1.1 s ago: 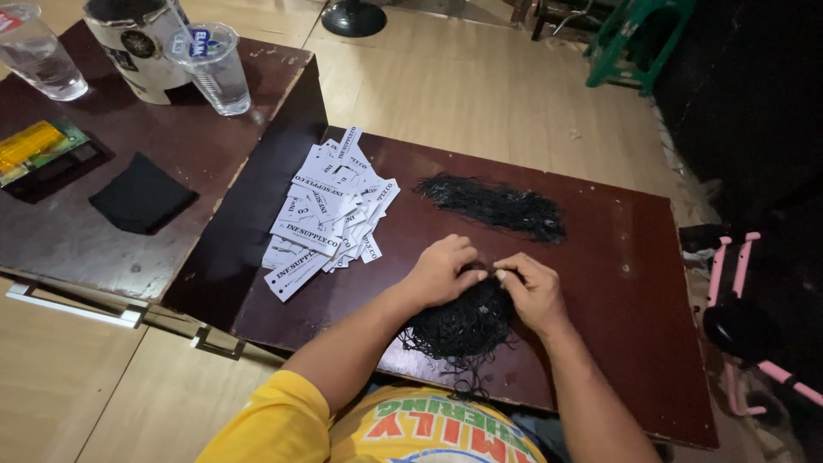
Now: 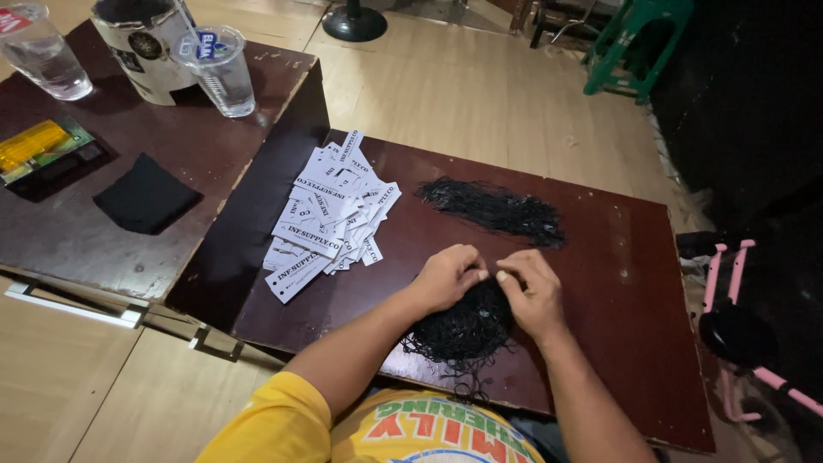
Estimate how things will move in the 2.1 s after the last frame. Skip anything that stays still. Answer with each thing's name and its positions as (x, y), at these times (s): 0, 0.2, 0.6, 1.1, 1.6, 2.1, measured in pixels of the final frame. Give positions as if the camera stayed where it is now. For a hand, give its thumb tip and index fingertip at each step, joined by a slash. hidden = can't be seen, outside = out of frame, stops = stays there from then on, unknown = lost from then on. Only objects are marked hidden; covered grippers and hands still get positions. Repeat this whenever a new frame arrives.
single black tag string: hidden hidden hidden (489, 273) (493, 275) (499, 258)
left hand: (486, 274)/(482, 269) (488, 277)/(486, 272) (484, 272)/(484, 274) (476, 261)/(472, 262) (497, 293)/(502, 256) (474, 249)/(470, 258)
right hand: (499, 272)/(497, 268) (489, 277)/(491, 272) (485, 280)/(491, 272) (508, 267)/(507, 270) (498, 271)/(497, 268) (533, 258)/(531, 254)

